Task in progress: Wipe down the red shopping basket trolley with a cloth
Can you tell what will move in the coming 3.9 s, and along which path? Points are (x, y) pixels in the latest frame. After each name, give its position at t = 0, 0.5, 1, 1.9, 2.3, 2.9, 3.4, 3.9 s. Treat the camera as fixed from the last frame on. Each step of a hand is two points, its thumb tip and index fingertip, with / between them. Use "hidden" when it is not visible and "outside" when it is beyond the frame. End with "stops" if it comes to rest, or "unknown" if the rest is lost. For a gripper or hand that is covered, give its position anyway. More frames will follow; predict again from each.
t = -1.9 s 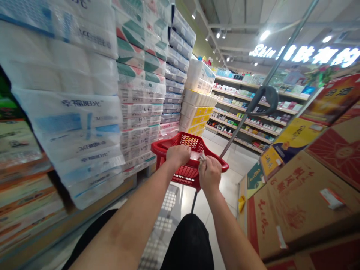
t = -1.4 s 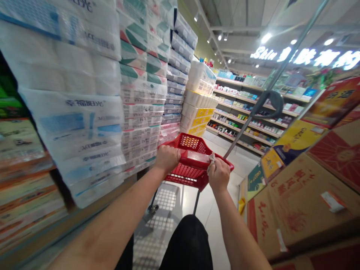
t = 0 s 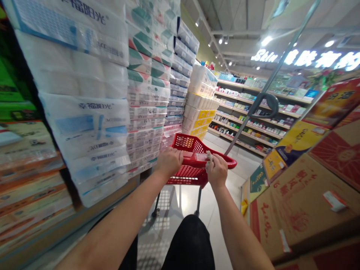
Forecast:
small whitish cloth: (209, 158) (191, 157) (192, 158) (190, 156) (190, 159) stops
right hand: (213, 161)/(210, 155) (195, 160)/(191, 154) (196, 161)/(193, 155) (190, 154)/(191, 160) (192, 163)/(190, 159) (194, 160)/(191, 156) stops

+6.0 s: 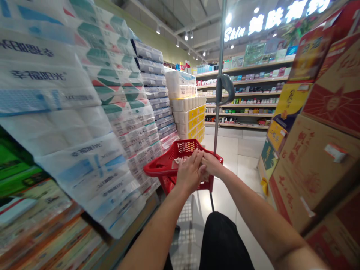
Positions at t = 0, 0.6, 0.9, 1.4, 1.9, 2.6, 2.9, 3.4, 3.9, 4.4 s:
red shopping basket trolley: hidden (185, 159) (183, 159) (186, 159) (188, 159) (188, 163) stops
small whitish cloth: (180, 161) (183, 163) (193, 162) (197, 165) (196, 164) (179, 159) (181, 165) (177, 161) (177, 164) (179, 168)
left hand: (203, 166)/(202, 153) (178, 162)/(182, 155) (193, 161)/(188, 159) (195, 165)/(195, 159) (193, 156)/(191, 154) (176, 157)/(174, 158) (174, 162)/(172, 161) (171, 164)/(170, 168) (171, 164)/(171, 168) (173, 164)/(172, 165)

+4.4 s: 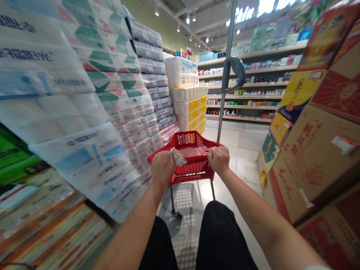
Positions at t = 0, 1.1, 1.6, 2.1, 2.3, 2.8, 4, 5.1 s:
small whitish cloth: (178, 157) (180, 155) (181, 153) (189, 158) (193, 156) (193, 149) (199, 151) (207, 153)
left hand: (172, 153)/(171, 155) (176, 151)/(172, 157) (177, 150)/(174, 152) (186, 151)/(186, 149) (192, 148)/(191, 147) (186, 136)/(189, 129) (194, 147)/(188, 154) (192, 149)/(189, 155)
right hand: (210, 150)/(210, 154) (211, 151)/(211, 156) (210, 151)/(209, 156) (206, 151)/(207, 155) (205, 151)/(206, 156) (196, 150)/(195, 142) (203, 155)/(204, 155) (212, 158)/(212, 158)

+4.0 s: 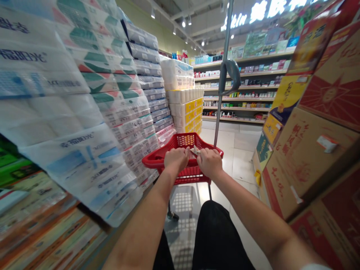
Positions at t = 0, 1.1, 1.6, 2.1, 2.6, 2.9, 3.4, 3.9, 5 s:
red shopping basket trolley: (187, 154) (189, 157) (188, 159) (183, 154) (181, 154) (180, 156) (187, 165) (189, 174) (191, 167)
small whitish cloth: (195, 151) (202, 153) (193, 157) (197, 153) (185, 155) (178, 160) (164, 162) (147, 165) (145, 171)
left hand: (190, 148)/(184, 155) (188, 150)/(185, 156) (184, 148)/(183, 152) (185, 154)/(186, 158) (174, 154)/(177, 157) (167, 155)/(172, 161) (155, 169)/(166, 165) (155, 174)/(158, 172) (171, 175)/(164, 175)
right hand: (199, 155)/(200, 155) (207, 158)/(207, 159) (197, 160)/(197, 159) (202, 153)/(199, 156) (190, 156)/(188, 159) (179, 156)/(181, 162) (158, 186)/(156, 171) (161, 190)/(155, 179) (185, 170)/(186, 174)

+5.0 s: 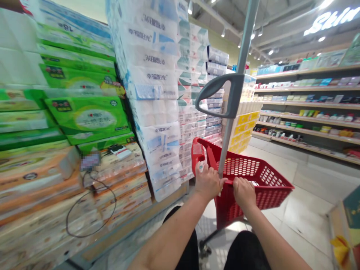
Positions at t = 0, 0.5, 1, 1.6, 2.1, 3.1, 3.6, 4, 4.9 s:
red shopping basket trolley: (243, 180) (250, 187) (252, 190) (253, 191) (248, 186) (240, 177) (241, 172) stops
small whitish cloth: (202, 166) (208, 178) (208, 174) (204, 165) (215, 176) (210, 163) (214, 178) (218, 183) (216, 184)
left hand: (226, 179)/(216, 176) (215, 170)/(207, 168) (210, 163)/(205, 167) (202, 172)/(206, 166) unknown
right hand: (235, 180)/(234, 185) (228, 181)/(227, 187) (224, 171)/(224, 173) (213, 166)/(212, 168) (221, 180)/(219, 168) (212, 165)/(210, 164) (217, 185)/(211, 178) (212, 188)/(206, 185) (217, 188)/(210, 183)

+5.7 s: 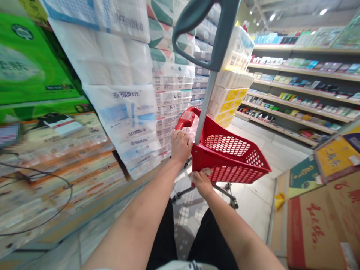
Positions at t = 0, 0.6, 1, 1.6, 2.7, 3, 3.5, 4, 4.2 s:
small whitish cloth: (202, 174) (203, 172) (203, 171) (199, 178) (193, 164) (191, 168) (191, 158) (191, 158) (190, 169)
right hand: (195, 178)/(190, 175) (197, 176)/(191, 171) (197, 174)/(190, 169) (191, 182)/(188, 179) (197, 170)/(191, 166) (196, 173)/(188, 168) (195, 167)/(188, 161) (194, 168)/(188, 162) (193, 174)/(188, 169)

